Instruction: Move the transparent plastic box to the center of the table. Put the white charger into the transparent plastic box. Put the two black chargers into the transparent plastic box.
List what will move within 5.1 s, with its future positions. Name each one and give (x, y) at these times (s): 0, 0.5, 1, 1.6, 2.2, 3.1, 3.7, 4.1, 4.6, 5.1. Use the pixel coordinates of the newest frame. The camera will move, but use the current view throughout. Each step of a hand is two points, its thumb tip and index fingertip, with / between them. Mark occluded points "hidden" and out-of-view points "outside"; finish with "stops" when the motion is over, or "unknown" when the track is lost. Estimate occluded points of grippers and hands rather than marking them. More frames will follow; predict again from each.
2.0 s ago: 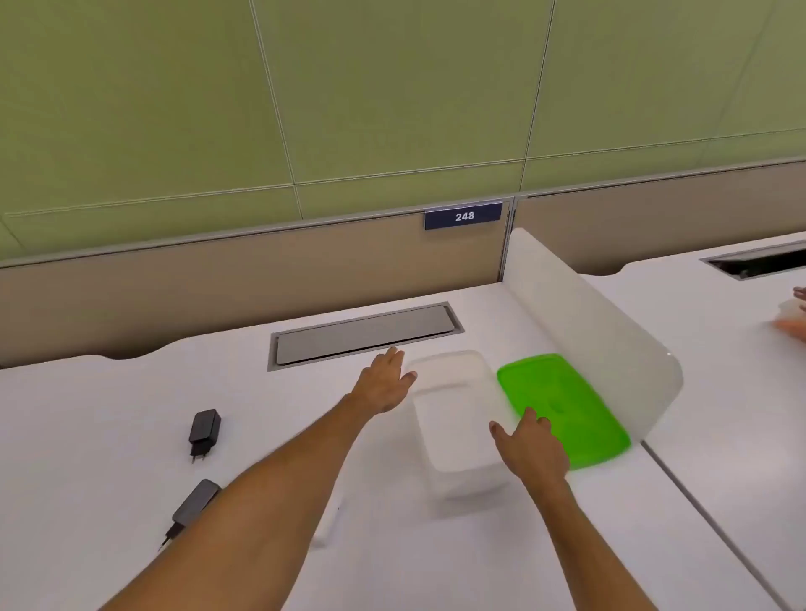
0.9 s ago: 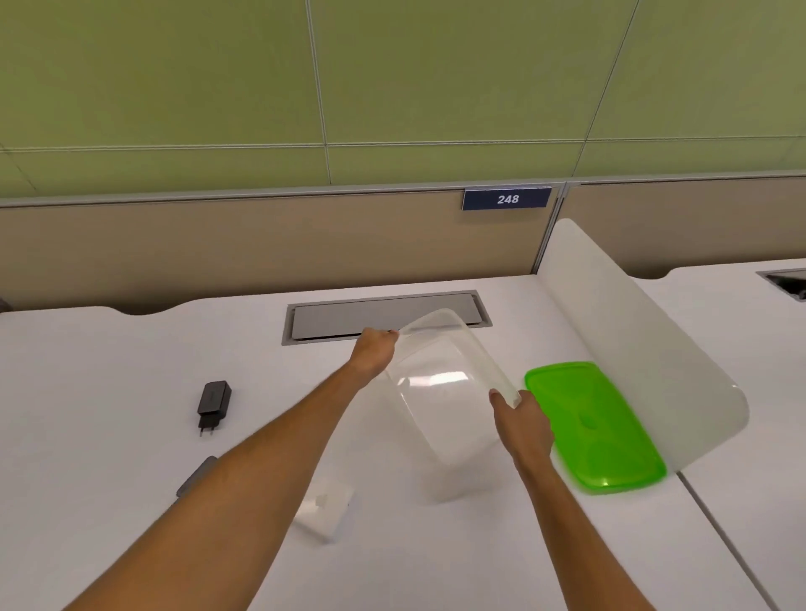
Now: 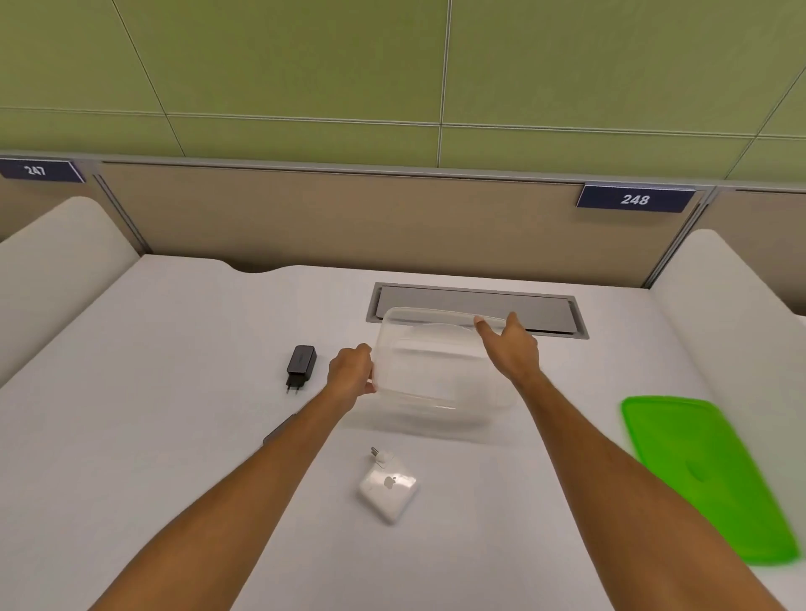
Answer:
white charger: (388, 489) (388, 489) (388, 489) (388, 489) (377, 481) (374, 382) (418, 378) (424, 393) (433, 379) (433, 379)
black charger: (278, 430) (278, 430) (278, 430) (278, 430) (278, 430) (278, 430) (278, 430) (278, 430) (278, 430) (272, 447)
left hand: (364, 354)/(375, 367) (364, 362)/(375, 377) (366, 364)/(374, 389) (350, 444)/(350, 419) (359, 462)/(354, 427) (360, 464)/(351, 427) (360, 465)/(351, 426) (360, 463)/(351, 426) (360, 465)/(351, 428) (361, 470)/(346, 426)
right hand: (478, 318)/(510, 318) (480, 319)/(507, 321) (474, 328)/(499, 317) (392, 421)/(405, 385) (364, 510)/(389, 450) (358, 401)/(392, 357) (416, 383)/(431, 372) (426, 390)/(435, 379) (336, 362)/(340, 342) (295, 438)/(280, 430)

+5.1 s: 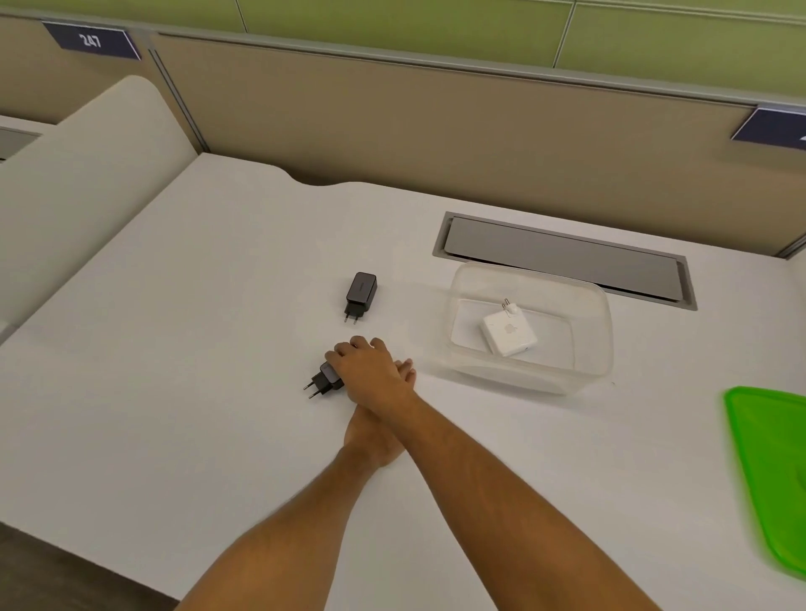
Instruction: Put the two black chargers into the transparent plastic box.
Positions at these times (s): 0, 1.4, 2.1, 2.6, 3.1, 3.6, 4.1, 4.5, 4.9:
black charger: (330, 375) (558, 311) (548, 327) (558, 340) stops
right hand: (353, 370)/(338, 359) (560, 325)/(568, 324) (560, 332)/(563, 329) (522, 268)/(521, 262) (392, 296)/(392, 286) (383, 313)/(351, 280) (376, 313)/(349, 284) (382, 312)/(356, 282) (378, 315)/(354, 290)

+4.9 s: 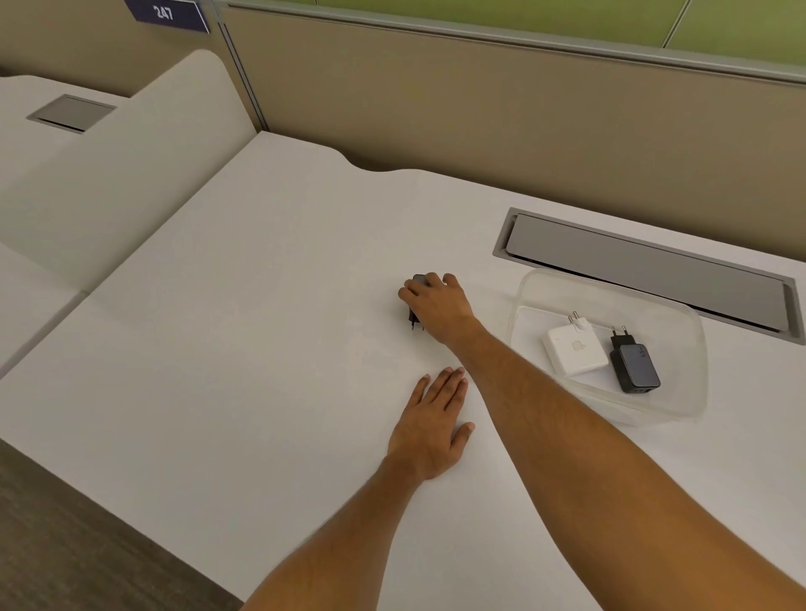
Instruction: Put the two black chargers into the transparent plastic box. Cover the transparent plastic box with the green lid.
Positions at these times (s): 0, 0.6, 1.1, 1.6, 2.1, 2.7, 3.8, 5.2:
black charger: (417, 297) (404, 287) (538, 254) (551, 339) (526, 353) (536, 358) stops
left hand: (470, 418)/(462, 374) (470, 418)/(461, 375) (468, 420)/(463, 375) (468, 421)/(463, 376) (468, 419)/(463, 375) (467, 421)/(460, 377) (748, 570)/(750, 522) (775, 347)/(750, 305)
right hand: (432, 316)/(408, 287) (417, 293)/(419, 274) (531, 271)/(559, 266) (537, 334)/(562, 323) (528, 347)/(534, 337) (606, 319)/(618, 327) outside outside

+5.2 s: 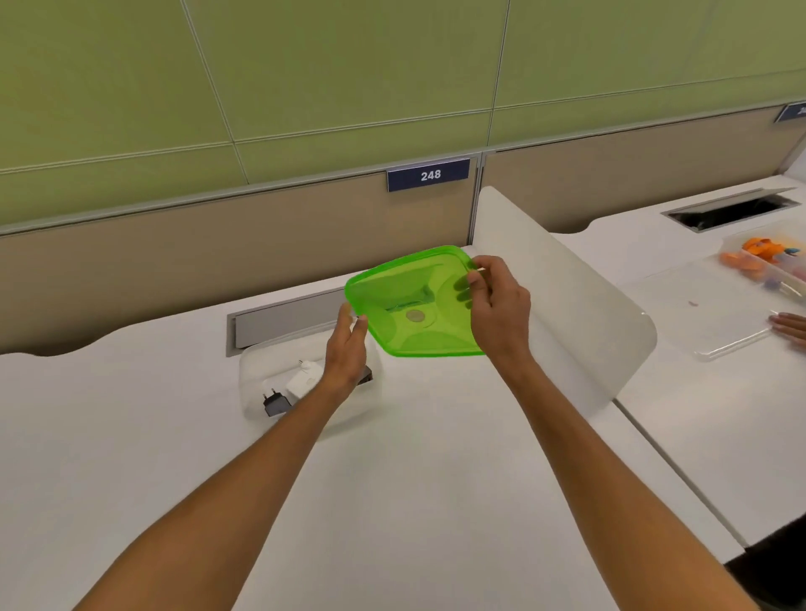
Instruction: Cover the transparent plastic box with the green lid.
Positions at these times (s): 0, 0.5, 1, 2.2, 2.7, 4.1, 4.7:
green plastic lid: (418, 304) (327, 313) (306, 358) (312, 369) (312, 369) (308, 375) (305, 373)
left hand: (361, 317)/(348, 302) (260, 333)/(247, 313) (244, 374)/(227, 365) (239, 349)/(246, 350) (241, 351)/(244, 351) (236, 393)/(242, 423) (232, 395)/(241, 421)
right hand: (476, 274)/(470, 268) (394, 264)/(388, 260) (356, 317)/(358, 306) (352, 310)/(354, 317) (351, 310)/(351, 326) (358, 345)/(380, 374) (370, 347)/(383, 371)

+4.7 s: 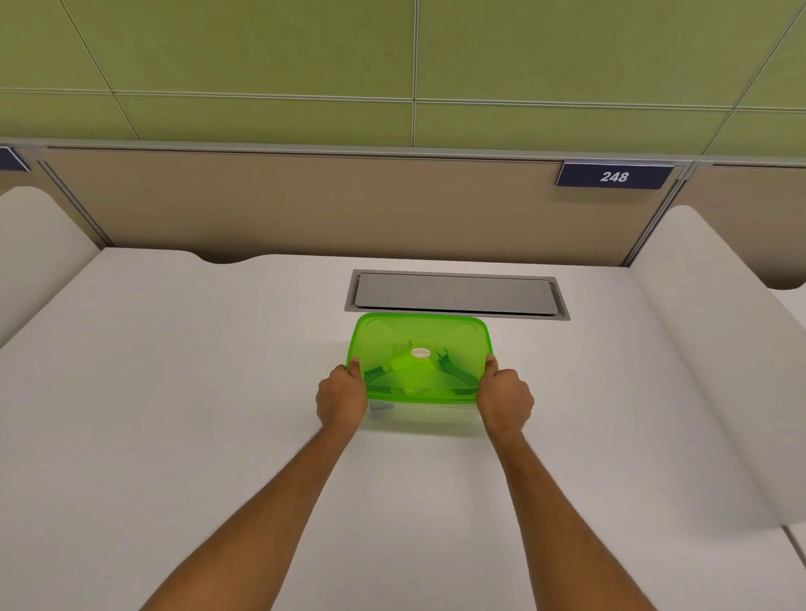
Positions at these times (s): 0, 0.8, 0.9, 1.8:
right hand: (494, 355)/(498, 384) (488, 385)/(496, 388) (489, 384)/(497, 389) (482, 388)/(491, 396)

